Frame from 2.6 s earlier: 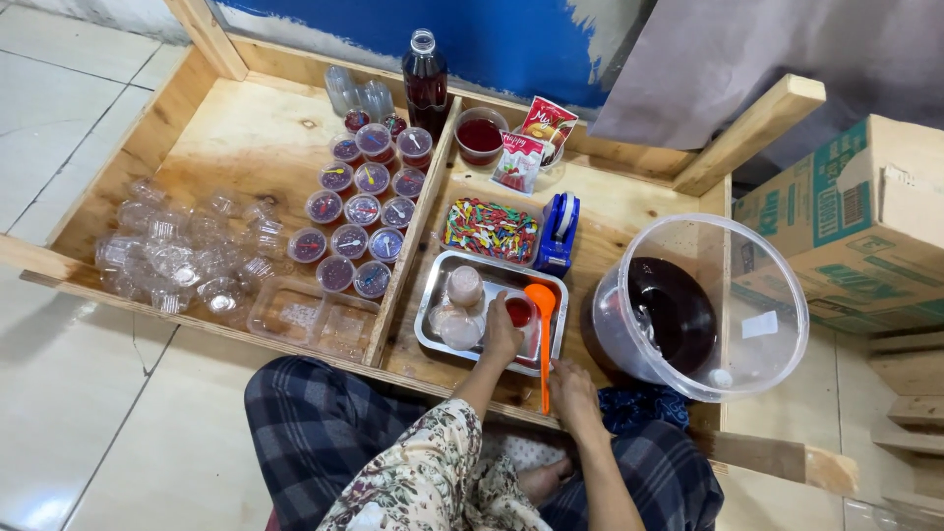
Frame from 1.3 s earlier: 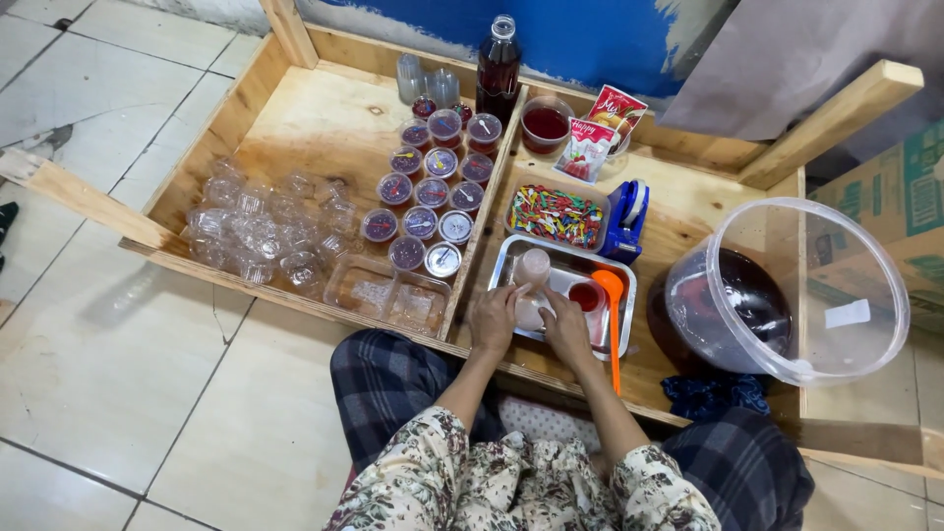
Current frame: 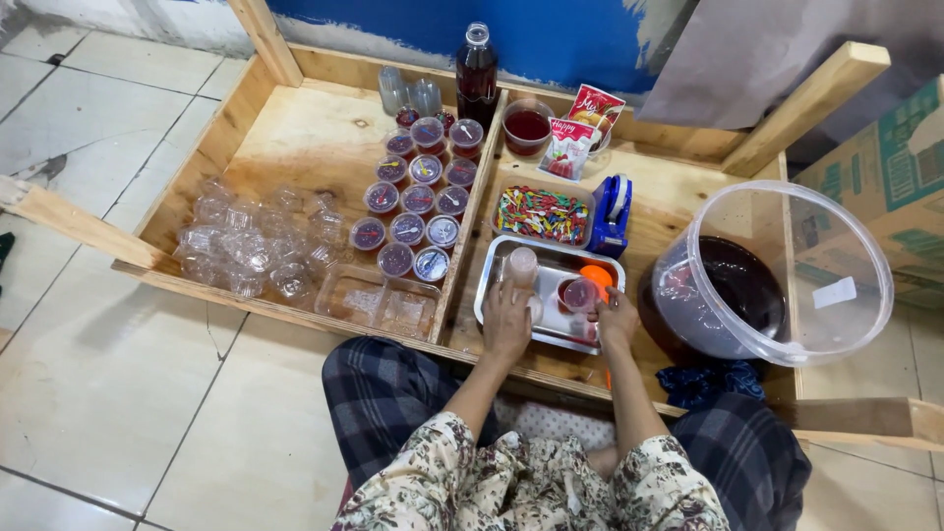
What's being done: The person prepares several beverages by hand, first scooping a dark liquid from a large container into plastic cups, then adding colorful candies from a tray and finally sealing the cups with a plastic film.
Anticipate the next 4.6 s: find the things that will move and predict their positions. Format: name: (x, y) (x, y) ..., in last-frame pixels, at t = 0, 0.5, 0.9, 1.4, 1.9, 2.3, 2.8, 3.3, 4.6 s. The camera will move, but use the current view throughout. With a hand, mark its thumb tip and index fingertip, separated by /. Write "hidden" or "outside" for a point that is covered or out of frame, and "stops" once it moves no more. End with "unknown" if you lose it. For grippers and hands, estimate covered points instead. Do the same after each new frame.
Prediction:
left hand: (528, 312)/(532, 295) (560, 314)/(568, 285) (557, 312)/(567, 287) (555, 301)/(561, 278) stops
right hand: (595, 301)/(602, 288) (593, 294)/(592, 279) (585, 292)/(583, 283) (578, 309)/(577, 285) (577, 307)/(576, 286) (577, 305)/(580, 290) (567, 309)/(568, 276) (568, 309)/(570, 279) (565, 308)/(580, 285)

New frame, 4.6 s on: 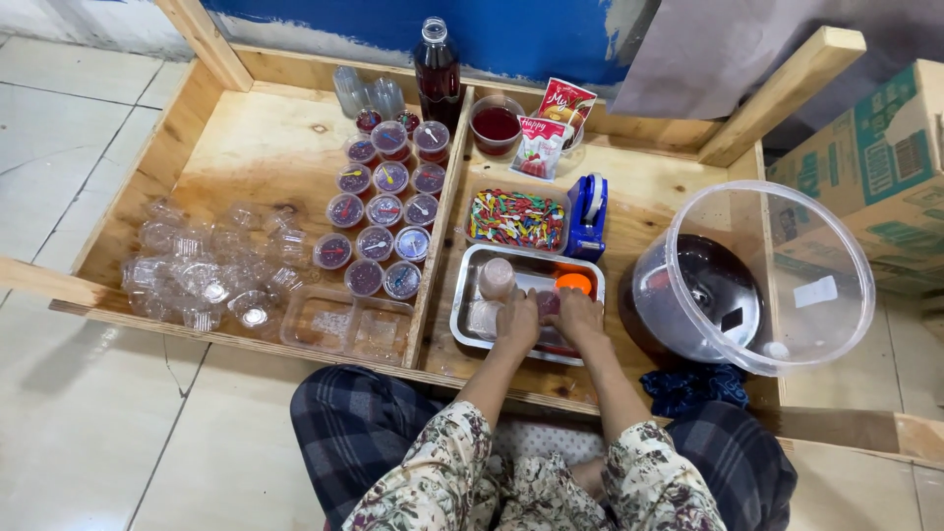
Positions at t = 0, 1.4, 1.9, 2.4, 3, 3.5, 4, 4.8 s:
small plastic cup of dark red drink: (547, 305) (552, 307) (553, 308) (550, 295) (546, 290) (537, 289) stops
clear round plastic lid: (547, 302) (552, 304) (553, 305) (550, 293) (546, 287) (537, 286) stops
left hand: (531, 313)/(532, 290) (543, 317)/(537, 294) (540, 301)/(539, 291) (537, 293)/(533, 280) (537, 290)/(534, 281) (523, 263)/(522, 245) (515, 254)/(507, 251) (511, 253)/(505, 250)
right hand: (544, 320)/(559, 294) (561, 310)/(554, 285) (555, 316)/(558, 290) (555, 309)/(562, 277) (546, 303)/(556, 277) (539, 255)/(541, 250) (518, 258)/(525, 252) (526, 248)/(523, 247)

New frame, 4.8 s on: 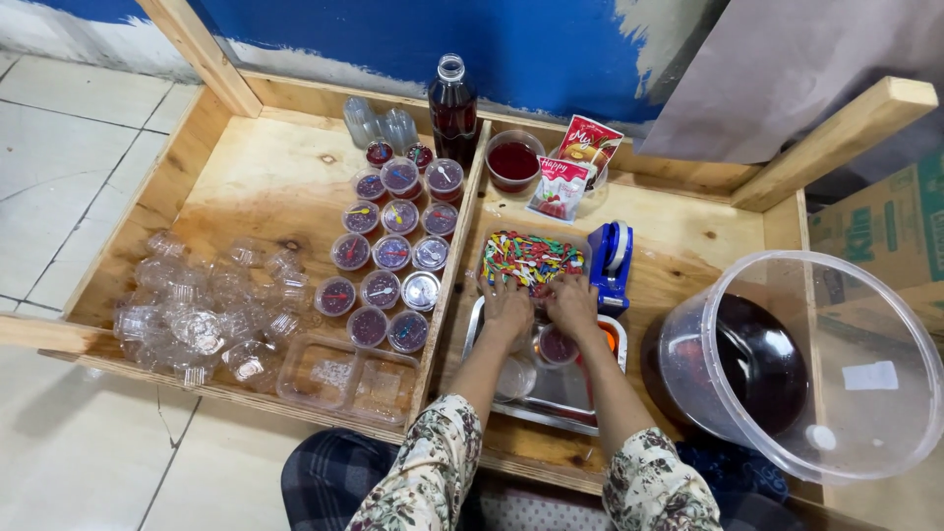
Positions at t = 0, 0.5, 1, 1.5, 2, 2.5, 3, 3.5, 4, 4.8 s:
small plastic cup of dark red drink: (556, 345) (560, 337) (562, 344) (565, 368) (570, 377) (491, 356) (419, 328) (383, 271) (358, 202) (366, 173)
clear round plastic lid: (556, 344) (560, 335) (562, 342) (565, 366) (569, 376) (487, 358) (412, 329) (375, 270) (350, 196) (359, 166)
left hand: (531, 303)/(524, 297) (568, 357)/(546, 301) (566, 369)/(544, 318) (571, 383)/(551, 338) (580, 394)/(550, 347) (515, 379)/(474, 333) (403, 333)/(397, 313) (374, 277)/(366, 270) (354, 206)/(348, 198) (357, 178)/(353, 168)
right hand: (546, 297)/(544, 295) (569, 321)/(566, 318) (572, 344)/(570, 334) (576, 361)/(576, 349) (587, 365)/(592, 358) (510, 344)/(513, 336) (442, 316)/(442, 304) (399, 303)/(398, 272) (354, 235)/(371, 202) (359, 200)/(379, 176)

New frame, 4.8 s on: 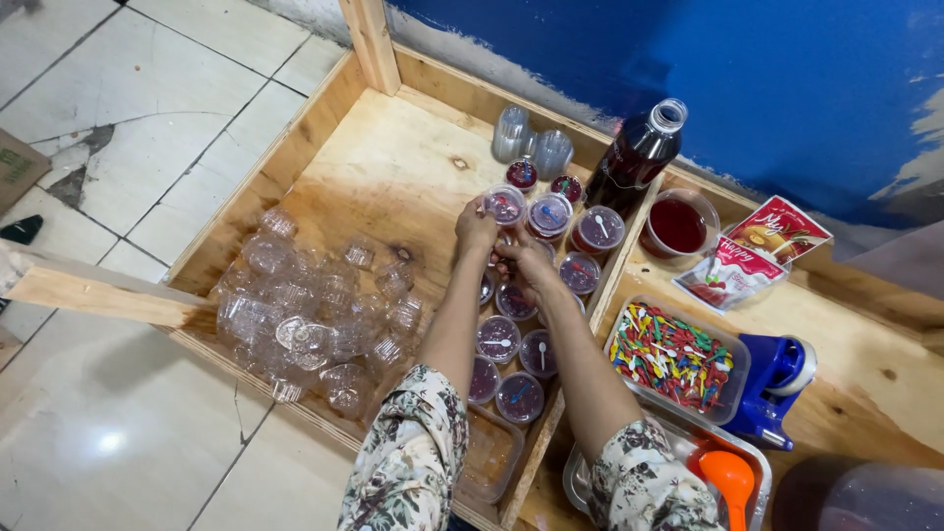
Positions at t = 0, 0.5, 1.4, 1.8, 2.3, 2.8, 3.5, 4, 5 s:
small plastic cup of dark red drink: (503, 209) (505, 209) (508, 239) stops
clear round plastic lid: (503, 205) (505, 205) (507, 232) stops
small clear plastic cup: hidden hidden (632, 435) (617, 437) (682, 470) (712, 501) (697, 471) (720, 490) (741, 506)
orange plastic ladle: (736, 506) (736, 506) (736, 506) (736, 506) (736, 506) outside outside outside outside
left hand: (492, 213)/(487, 199) (497, 218)/(480, 205) (604, 440)/(618, 422) (598, 459)/(600, 419) (670, 490)/(632, 431) outside/(700, 463) (717, 504)/(679, 436) (738, 527)/(703, 453) outside/(722, 470)
right hand: (494, 245)/(517, 217) (496, 264)/(518, 236) (646, 454)/(655, 432) (609, 443)/(619, 407) (703, 485)/(709, 447) outside/(747, 525) outside outside outside

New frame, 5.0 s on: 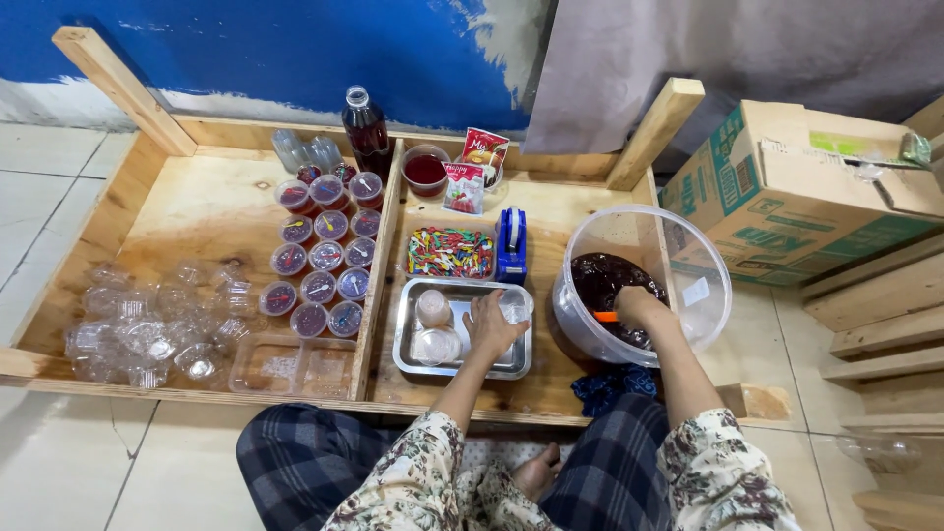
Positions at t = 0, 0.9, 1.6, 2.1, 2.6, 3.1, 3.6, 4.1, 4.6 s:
orange plastic ladle: (603, 316) (593, 303) (597, 306) (636, 288) (597, 313) (618, 300) (606, 281) (602, 304) (614, 278)
right hand: (622, 319)/(615, 314) (610, 297)/(610, 295) (616, 299)/(613, 301) (654, 286)/(651, 289) (617, 303)/(611, 308) (634, 302)/(632, 301) (625, 280)/(622, 280) (617, 309)/(615, 307) (631, 279)/(627, 280)

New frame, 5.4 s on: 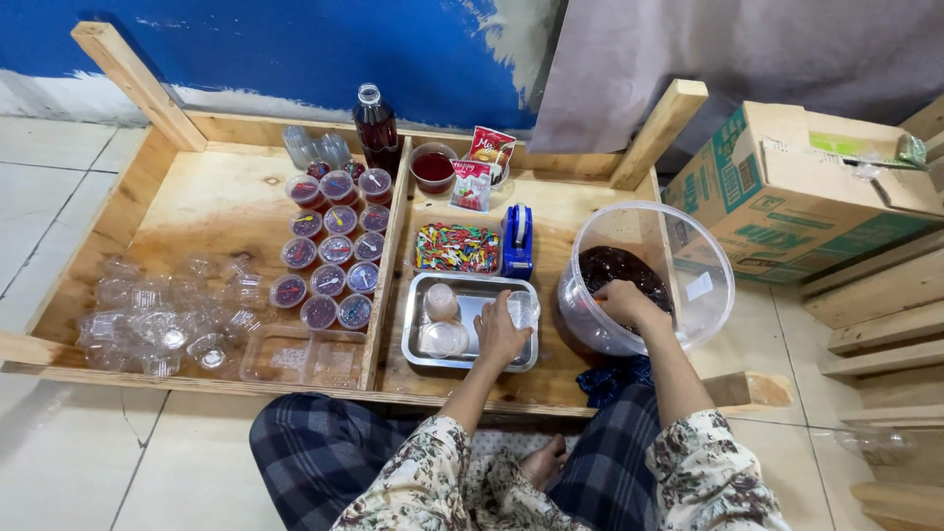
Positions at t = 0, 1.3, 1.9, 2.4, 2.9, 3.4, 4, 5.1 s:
small clear plastic cup: (521, 308) (534, 298) (525, 289) (522, 289) (532, 293) (537, 296) (541, 297) (545, 279)
orange plastic ladle: (600, 299) (670, 272) (593, 281) (569, 291) (590, 300) (635, 295) (657, 295) (584, 292)
left hand: (531, 330)/(508, 291) (544, 317)/(520, 278) (534, 311)/(515, 270) (533, 313)/(513, 274) (546, 313)/(522, 273) (549, 315)/(526, 277) (550, 317)/(530, 278) (555, 300)/(535, 260)
right hand: (593, 308)/(591, 310) (736, 269)/(719, 275) (645, 275)/(636, 278) (603, 298)/(594, 299) (634, 324)/(623, 316) (658, 292)/(657, 295) (718, 298)/(704, 294) (612, 326)/(607, 318)

